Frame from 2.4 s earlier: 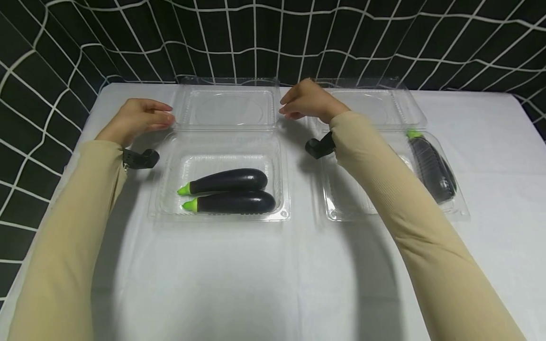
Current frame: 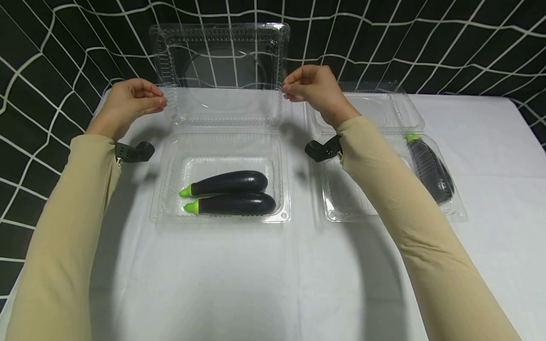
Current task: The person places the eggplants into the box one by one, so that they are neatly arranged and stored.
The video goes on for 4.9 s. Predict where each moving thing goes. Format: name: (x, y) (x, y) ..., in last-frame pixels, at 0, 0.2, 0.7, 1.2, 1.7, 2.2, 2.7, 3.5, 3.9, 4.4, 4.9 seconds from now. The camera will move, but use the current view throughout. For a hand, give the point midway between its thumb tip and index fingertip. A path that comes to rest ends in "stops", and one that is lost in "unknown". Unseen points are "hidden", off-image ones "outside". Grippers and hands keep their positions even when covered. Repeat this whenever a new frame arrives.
clear plastic clamshell box: (222, 131) (222, 130) (223, 124) (223, 125) (222, 126) (224, 127) (227, 121) (225, 131) (225, 139) (225, 151) (225, 155)
left hand: (187, 106) (186, 105) (186, 105) (185, 108) (184, 108) (182, 93) (183, 91) (173, 103) (168, 110) (171, 136) (179, 159)
right hand: (296, 95) (296, 94) (299, 87) (304, 68) (303, 63) (306, 61) (308, 61) (313, 91) (311, 109) (306, 138) (303, 165)

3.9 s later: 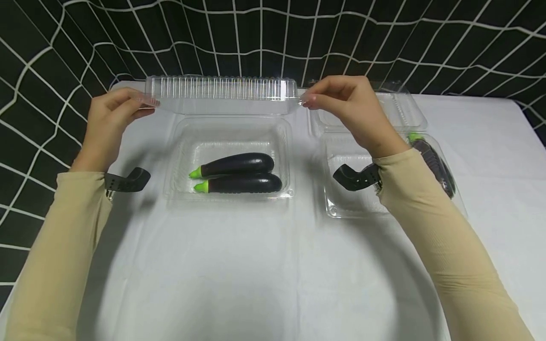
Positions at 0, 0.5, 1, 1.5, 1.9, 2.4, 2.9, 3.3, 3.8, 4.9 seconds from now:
clear plastic clamshell box: (229, 135) (228, 147) (229, 151) (229, 154) (230, 154) (229, 156) (229, 155) stops
left hand: (174, 105) (176, 131) (184, 154) (183, 174) (185, 181) (191, 189) (190, 190) (190, 190) (190, 186) (238, 216)
right hand: (314, 106) (309, 135) (305, 162) (305, 179) (305, 181) (302, 184) (303, 185) (303, 186) (302, 184) (359, 168)

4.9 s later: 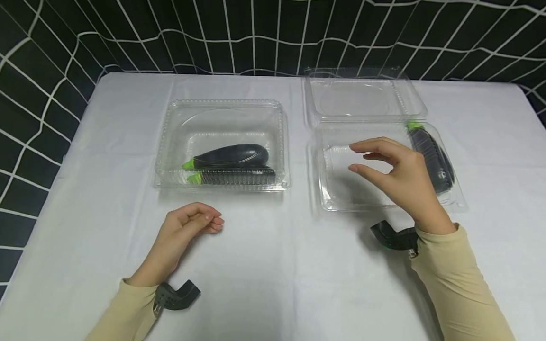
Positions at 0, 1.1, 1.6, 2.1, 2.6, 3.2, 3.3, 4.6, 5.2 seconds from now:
purple eggplant with green stem: (433, 157) (433, 157) (433, 157) (433, 157) (431, 160) (443, 157) (444, 157) (450, 155) (475, 144)
left hand: (233, 211) (331, 217) (347, 192) (340, 177) unknown
right hand: (356, 160) (450, 148) (463, 155) (447, 162) (440, 163) (451, 161) (451, 160) (453, 158) (476, 151)

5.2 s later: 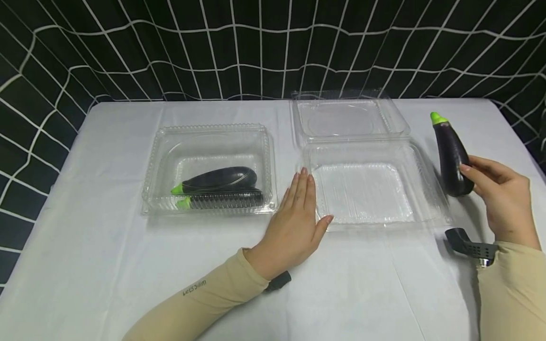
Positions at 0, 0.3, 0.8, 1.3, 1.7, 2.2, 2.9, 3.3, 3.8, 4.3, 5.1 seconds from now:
purple eggplant with green stem: (453, 156) (466, 149) (445, 148) (410, 163) (394, 173) (381, 183) (372, 194) (370, 195) (369, 194) (370, 189) (372, 187)
right hand: (456, 163) (470, 156) (452, 158) (422, 170) (408, 178) (396, 185) (386, 195) (385, 196) (385, 194) (387, 190) (427, 163)

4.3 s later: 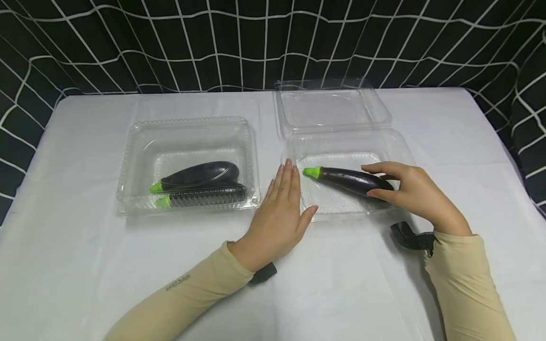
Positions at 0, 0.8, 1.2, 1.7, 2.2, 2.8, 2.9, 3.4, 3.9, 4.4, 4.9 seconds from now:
clear plastic clamshell box: (346, 152) (346, 152) (346, 152) (346, 152) (345, 152) (345, 150) (345, 150) (345, 145) (347, 133) (355, 124) (362, 131)
right hand: (368, 181) (406, 153) (413, 125) (399, 120) (390, 118) (385, 119) (385, 119) (386, 116) (393, 110) (404, 111) (411, 119)

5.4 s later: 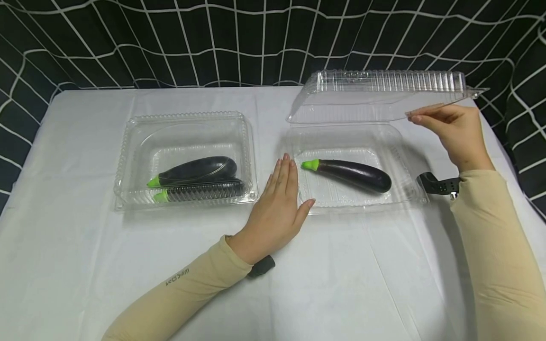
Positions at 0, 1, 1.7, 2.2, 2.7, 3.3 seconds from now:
clear plastic clamshell box: (363, 135) (362, 162) (360, 165) stops
right hand: (410, 121) (410, 138) (409, 142) (415, 151) (429, 188) (418, 199)

